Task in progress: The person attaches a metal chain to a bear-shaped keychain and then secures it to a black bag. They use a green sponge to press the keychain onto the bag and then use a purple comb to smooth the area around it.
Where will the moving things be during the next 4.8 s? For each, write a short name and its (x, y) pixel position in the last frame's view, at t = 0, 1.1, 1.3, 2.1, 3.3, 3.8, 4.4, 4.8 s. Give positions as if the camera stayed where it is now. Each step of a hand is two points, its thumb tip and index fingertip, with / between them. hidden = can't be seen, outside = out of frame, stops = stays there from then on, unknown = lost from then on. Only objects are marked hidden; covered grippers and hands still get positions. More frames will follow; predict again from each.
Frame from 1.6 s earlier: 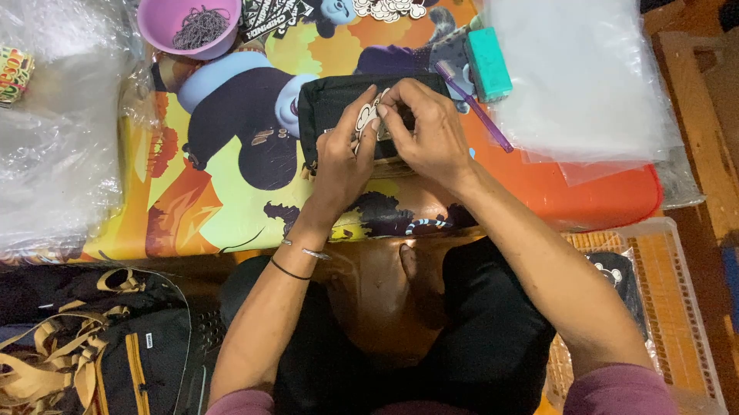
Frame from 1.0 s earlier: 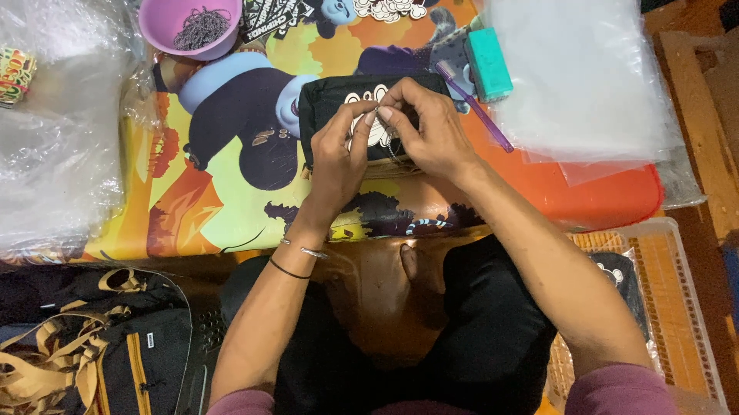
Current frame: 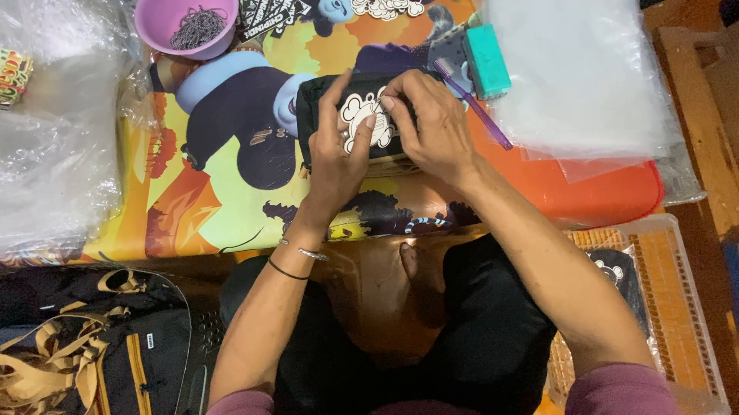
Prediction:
bear-shaped keychain tag: (366, 119) (368, 123) (365, 121) (370, 137) (377, 120) (380, 122) (369, 130) (379, 134)
metal ball chain: (380, 98) (376, 102) (374, 102) (377, 116) (368, 107) (368, 105) (364, 106) (372, 115)
left hand: (369, 116)/(352, 73) (374, 123)/(370, 91) (373, 121)/(367, 89) (372, 120)/(379, 111) (356, 103)/(351, 90) (349, 102)/(355, 86) (350, 104)/(357, 85) (371, 114)/(368, 93)
right hand: (388, 97)/(393, 104) (385, 100)/(388, 108) (380, 101)/(380, 104) (381, 116)/(379, 113) (386, 115)/(380, 104) (387, 116)/(381, 104) (382, 116)/(376, 109) (386, 115)/(382, 96)

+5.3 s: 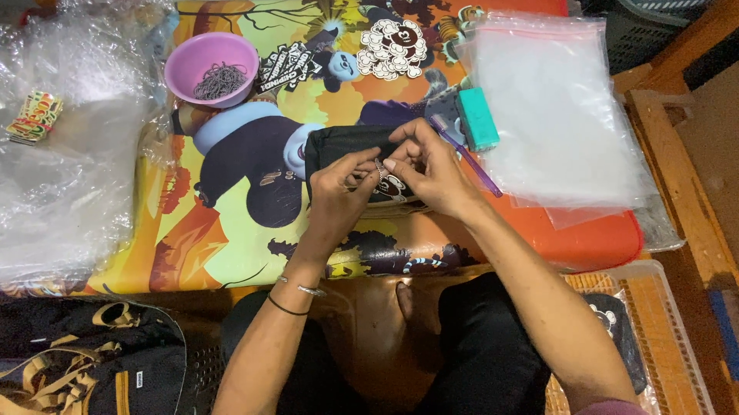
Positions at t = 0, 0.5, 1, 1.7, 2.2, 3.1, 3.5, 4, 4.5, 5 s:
bear-shaped keychain tag: (390, 186) (393, 182) (384, 179) (357, 187) (361, 190) (380, 175) (375, 151) (411, 123) (419, 143) (397, 143)
metal ball chain: (380, 166) (393, 167) (381, 150) (342, 136) (332, 141) (406, 125) (409, 121) (438, 101) (383, 167) (374, 177)
left hand: (378, 172)/(381, 150) (381, 177)/(387, 143) (370, 159)/(363, 136) (346, 148)/(327, 125) (335, 142)/(318, 124) (381, 175)/(388, 166) (364, 159)/(382, 152) (368, 214)/(376, 171) (335, 184)/(348, 193) (339, 146)/(374, 167)
right hand: (391, 165)/(391, 139) (378, 173)/(382, 166) (396, 168)/(398, 177) (375, 194)/(367, 178) (384, 192)/(379, 182) (394, 139)/(393, 147) (403, 133)/(400, 138) (433, 109)/(434, 119) (391, 174)/(398, 178) (358, 177)/(357, 179)

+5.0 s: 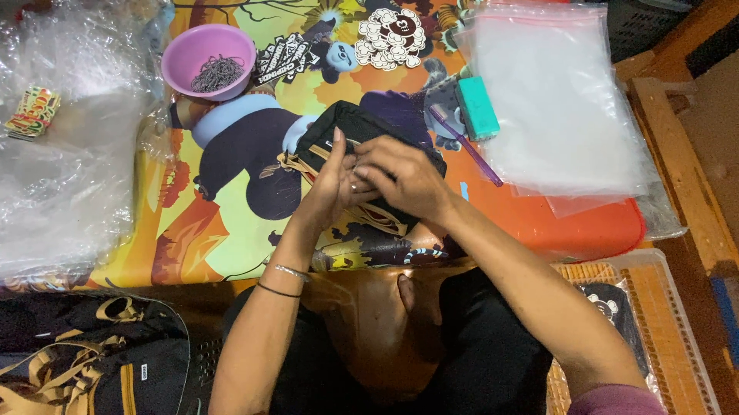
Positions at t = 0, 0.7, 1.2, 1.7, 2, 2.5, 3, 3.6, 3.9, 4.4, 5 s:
bear-shaped keychain tag: (397, 133) (364, 133) (369, 132) (379, 132) (371, 130) (346, 123) (363, 131) (365, 141) (371, 111) (369, 138) (390, 151)
metal ball chain: (374, 168) (360, 182) (359, 181) hidden hidden hidden (363, 173) (369, 181) (375, 181) (370, 181) (362, 151)
green sponge block: (477, 107) (473, 98) (392, 84) (409, 93) (384, 96) (380, 107) (399, 96) (375, 119) (359, 132) (383, 105) (434, 110)
left hand: (339, 137)/(375, 158) (375, 160)/(373, 137) (370, 149)/(373, 136) (364, 150)/(353, 123) (371, 152)/(373, 128) (351, 137)/(360, 126) (359, 145)/(367, 142) (369, 153)/(364, 132) (374, 154)/(367, 147) (369, 152)/(365, 135) (362, 158)/(386, 147)
right hand: (358, 167)/(357, 168) (464, 124)/(480, 98) (401, 126)/(400, 90) (415, 116)/(418, 89) (386, 127)/(394, 94) (384, 136)/(388, 99) (409, 122)/(408, 88) (388, 146)/(382, 119) (377, 156)/(368, 131) (395, 132)/(393, 105) (431, 109)/(447, 91)

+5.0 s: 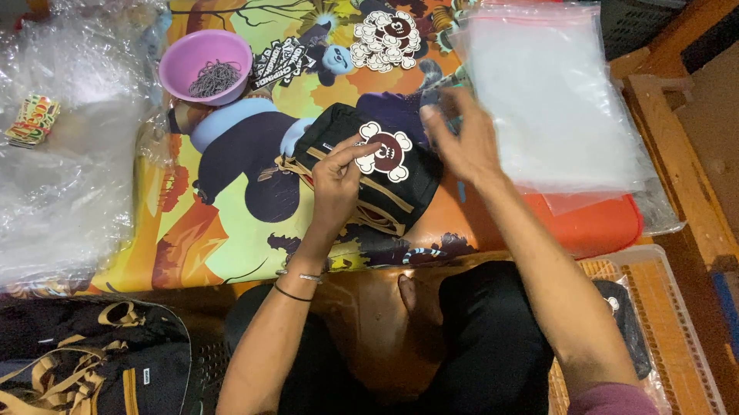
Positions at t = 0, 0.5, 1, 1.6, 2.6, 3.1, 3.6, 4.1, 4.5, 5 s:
bear-shaped keychain tag: (383, 151) (412, 135) (407, 144) (395, 163) (386, 173) (390, 181) stops
metal ball chain: (356, 152) (366, 143) (360, 152) (369, 166) (364, 166) (365, 163) stops
green sponge block: (430, 110) (465, 113) stops
left hand: (356, 159)/(379, 148) (350, 149)/(359, 139) (344, 157)/(353, 148) (358, 162)/(368, 161) (362, 163)/(368, 163) (359, 161)/(363, 149) (360, 163)/(358, 142) (360, 170)/(354, 137) (362, 169)/(355, 139) (365, 167)/(369, 161)
right hand: (423, 109)/(438, 91) (420, 122)/(419, 107) (418, 131)/(417, 116) (373, 176)/(369, 141) (367, 174)/(362, 158) (371, 169)/(369, 162) (376, 164)/(375, 160) stops

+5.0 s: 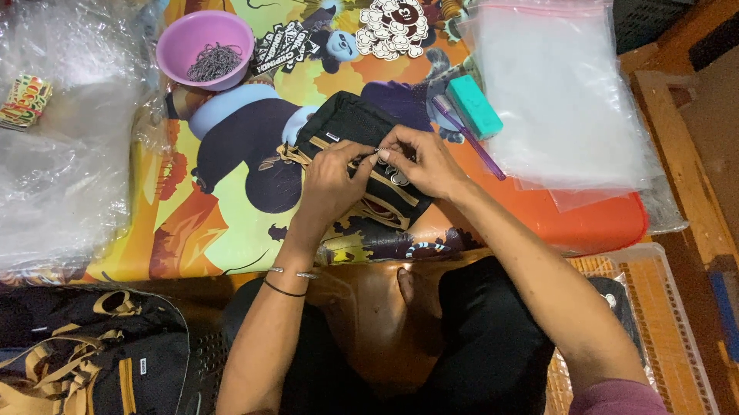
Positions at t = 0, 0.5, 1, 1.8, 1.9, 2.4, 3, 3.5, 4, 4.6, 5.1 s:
metal ball chain: (378, 151) (378, 154) (379, 158) (376, 157) (376, 157) (389, 148) (385, 141) (372, 142) (370, 145) (364, 152) (363, 145)
left hand: (372, 158)/(376, 152) (379, 158)/(382, 159) (377, 165)/(381, 164) (368, 162)/(368, 165) (369, 160)/(367, 165) (372, 169)/(359, 140) (360, 150)/(360, 145) (354, 152)/(362, 143) (354, 156)/(363, 148) (356, 156)/(361, 141) (358, 158)/(361, 139)
right hand: (381, 153)/(383, 153) (381, 153)/(381, 153) (382, 158)/(382, 159) (379, 155)/(383, 156) (381, 155)/(384, 157) (392, 151)/(393, 150) (390, 140)/(391, 141) (377, 145)/(377, 147) (376, 147)/(376, 150) (368, 154)/(370, 154) (368, 147)/(368, 146)

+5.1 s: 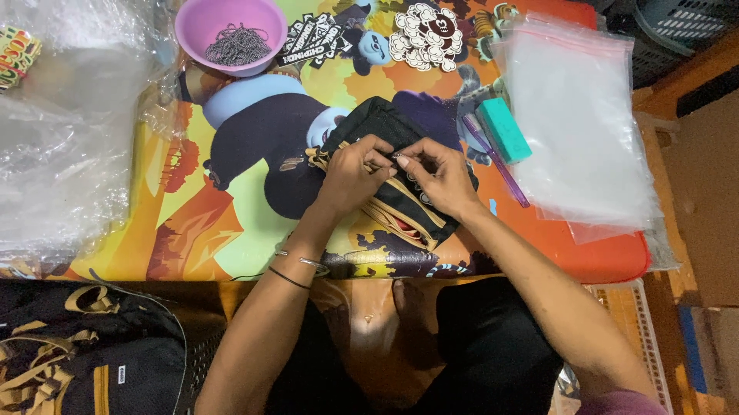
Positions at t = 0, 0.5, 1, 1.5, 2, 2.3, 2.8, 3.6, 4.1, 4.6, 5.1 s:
bear-shaped keychain tag: (421, 189) (424, 191) (426, 192) (425, 192) (426, 191) (428, 190) (427, 190) (423, 191) (423, 191) (423, 193) (440, 162)
metal ball chain: (396, 159) (398, 157) (400, 156) (398, 154) (403, 158) (405, 158) (404, 160) (404, 159) (403, 160) (397, 166) (388, 175)
left hand: (388, 171)/(394, 152) (387, 174)/(395, 165) (387, 171)/(396, 165) (391, 170)/(395, 158) (384, 165)/(391, 160) (383, 160)/(397, 146) (381, 164)/(387, 159) (381, 158)/(392, 153) (369, 164)/(382, 165) stops
right hand: (402, 162)/(401, 160) (405, 160)/(405, 157) (407, 160)/(407, 158) (403, 157)/(403, 156) (408, 163)/(409, 162) (409, 164)/(411, 163) (410, 164)/(411, 165) (409, 164)/(410, 163) (410, 166)/(410, 165) (402, 172)/(403, 170) (391, 177)/(391, 175)

